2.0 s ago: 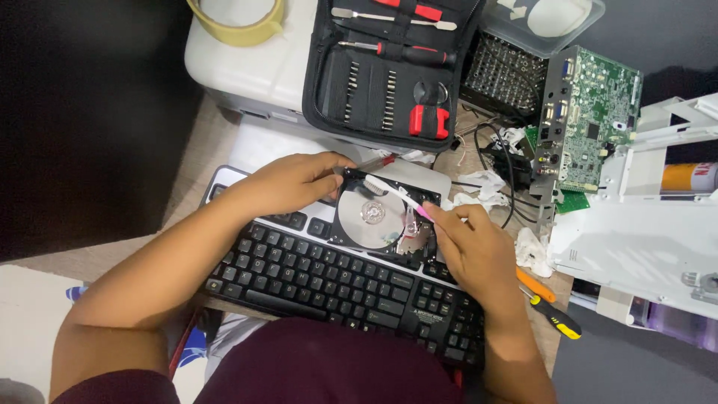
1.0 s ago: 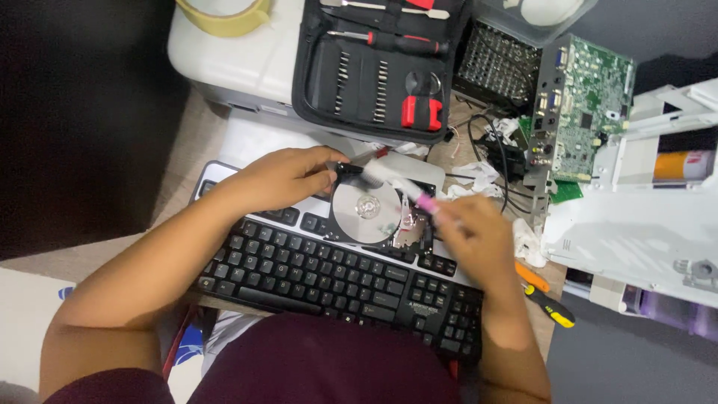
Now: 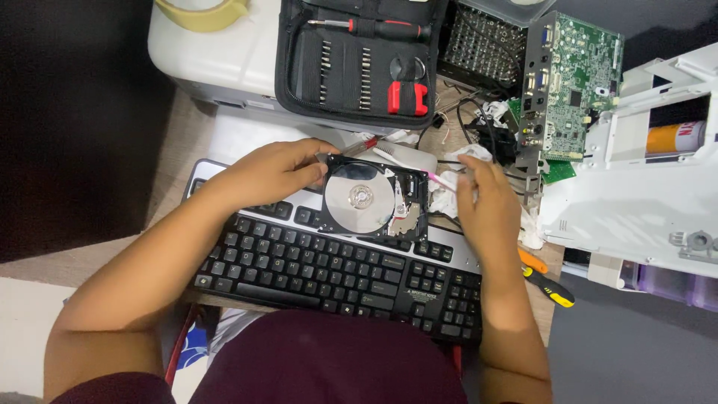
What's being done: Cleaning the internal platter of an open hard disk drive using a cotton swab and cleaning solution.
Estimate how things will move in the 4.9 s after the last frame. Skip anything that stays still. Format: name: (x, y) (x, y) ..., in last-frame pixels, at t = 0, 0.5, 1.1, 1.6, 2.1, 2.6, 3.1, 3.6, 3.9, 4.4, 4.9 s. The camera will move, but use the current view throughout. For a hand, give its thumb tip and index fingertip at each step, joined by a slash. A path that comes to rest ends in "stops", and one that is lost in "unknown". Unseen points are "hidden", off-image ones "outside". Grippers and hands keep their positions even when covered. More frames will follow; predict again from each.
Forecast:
crumpled white tissue: (447, 196) (449, 186) (430, 193) (454, 168) (450, 184) (475, 189) (478, 200) (479, 195) (472, 184) (499, 190) (419, 214)
left hand: (321, 171)/(333, 154) (321, 170)/(334, 156) (320, 171)/(333, 154) (321, 172)/(334, 155) (321, 171)/(334, 155) (322, 173)/(334, 156) (322, 173)/(334, 156) (322, 173)/(334, 157) (322, 173)/(335, 156) (328, 176)/(335, 141) (400, 195)/(408, 165)
right hand: (463, 182)/(457, 164) (450, 194)/(448, 184) (449, 198)/(444, 167) (459, 176)/(474, 149) (429, 192)/(447, 190) (459, 191)/(454, 169) (485, 172)/(458, 187) (485, 172)/(471, 161) (465, 193)/(469, 156) (474, 184)/(481, 147) (414, 203)/(429, 165)

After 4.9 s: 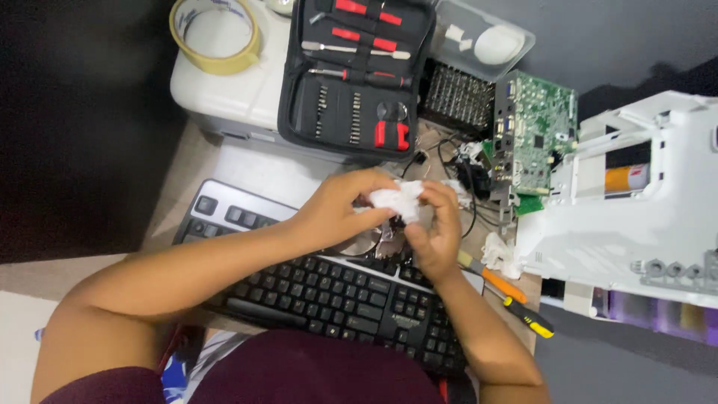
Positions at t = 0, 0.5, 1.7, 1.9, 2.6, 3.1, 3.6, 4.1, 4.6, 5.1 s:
crumpled white tissue: (398, 200) (401, 205) (399, 207) (393, 214) (381, 204) (382, 212) (394, 203) (386, 212) (392, 205) (375, 217)
left hand: (391, 216)/(397, 190) (381, 197)/(388, 195) (392, 233)/(401, 190) (385, 231)/(401, 190) (375, 222)/(390, 190) (377, 219)/(390, 187) (387, 227)/(403, 186) (388, 228)/(397, 202) (386, 224)/(387, 191) (365, 196)/(371, 190)
right hand: (402, 224)/(416, 191) (430, 191)/(416, 196) (408, 202)/(417, 193) (402, 216)/(412, 207) (382, 226)/(392, 203) (382, 225)/(393, 208) (390, 216)/(398, 221) (390, 219)/(390, 222) (396, 210)/(394, 200) (377, 218)/(375, 205)

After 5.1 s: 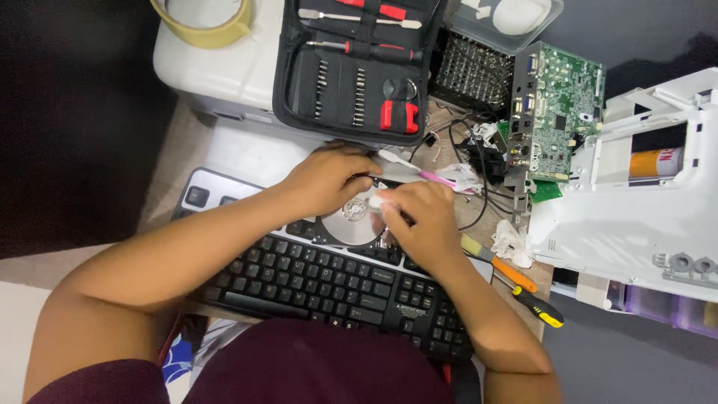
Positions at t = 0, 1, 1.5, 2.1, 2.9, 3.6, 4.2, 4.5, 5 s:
crumpled white tissue: (379, 203) (372, 224) (366, 237) (381, 210) (383, 219) (388, 198) (369, 222) (371, 229) (384, 201)
left hand: (369, 181)/(375, 174) (374, 186)/(370, 184) (370, 184)/(369, 184) (352, 191)/(370, 199) (362, 203)/(361, 200) (363, 203)/(373, 190) (353, 209)/(378, 178) (348, 207)/(381, 181) (347, 213)/(377, 188)
right hand: (381, 204)/(380, 190) (364, 226)/(370, 223) (362, 233)/(366, 231) (376, 208)/(382, 205) (371, 218)/(375, 217) (386, 202)/(389, 198) (366, 224)/(366, 217) (364, 229)/(366, 222) (378, 204)/(381, 198)

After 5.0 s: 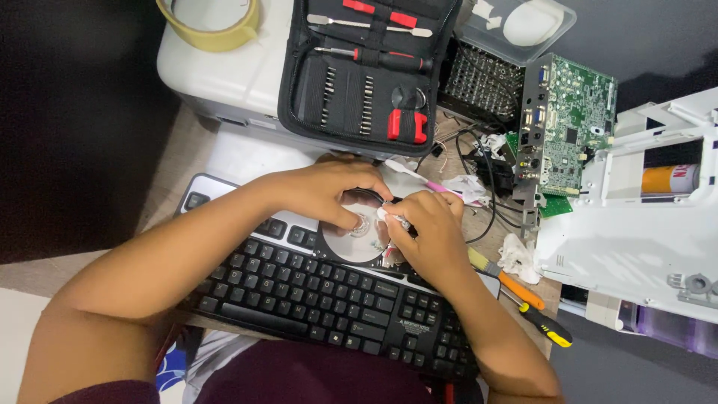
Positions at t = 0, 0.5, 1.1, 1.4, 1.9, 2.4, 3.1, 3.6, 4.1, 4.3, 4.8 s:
crumpled white tissue: (388, 215) (390, 215) (378, 223) (381, 211) (389, 229) (378, 213) (362, 241) (367, 247) (383, 232) (378, 239) (396, 209)
left hand: (350, 227)/(381, 202) (354, 234)/(363, 225) stops
right hand: (382, 218)/(385, 212) (384, 218)/(388, 213) (374, 230)/(376, 224) (380, 218)/(379, 212) (379, 230)/(385, 229) (382, 213)/(382, 210) (367, 239)/(364, 238) (366, 247)/(365, 244) (387, 226)/(386, 227) (383, 237)/(381, 240) (391, 215)/(389, 201)

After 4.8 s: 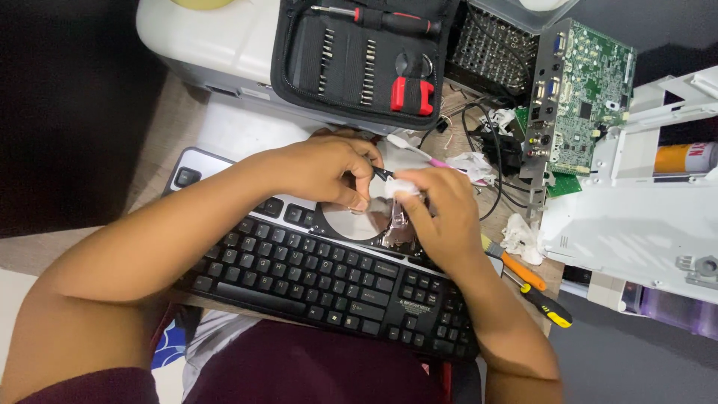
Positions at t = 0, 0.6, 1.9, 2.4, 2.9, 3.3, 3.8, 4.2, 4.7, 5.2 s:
crumpled white tissue: (401, 189) (372, 210) (375, 195) (362, 231) (387, 207) (397, 199) (400, 197) (377, 214) (382, 211) (384, 205)
right hand: (395, 195)/(393, 180) (370, 207)/(376, 205) (382, 197)/(379, 191) (366, 233)/(361, 228) (383, 208)/(381, 202) (392, 195)/(392, 192) (391, 191)/(391, 190) (375, 213)/(378, 213) (382, 210)/(378, 207) (388, 201)/(387, 200)

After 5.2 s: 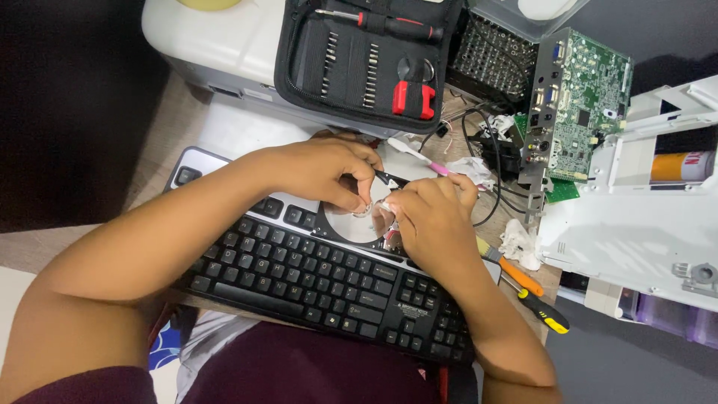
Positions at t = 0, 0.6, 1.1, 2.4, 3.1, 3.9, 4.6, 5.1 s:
crumpled white tissue: (385, 206) (359, 237) (384, 196) (386, 199) (359, 239) (368, 236) (402, 185) (387, 207)
right hand: (389, 202)/(388, 202) (366, 239)/(362, 237) (380, 199)/(382, 193) (388, 195)/(390, 194) (367, 235)/(362, 234) (367, 239)/(368, 235) (404, 182)/(403, 177) (381, 206)/(381, 202)

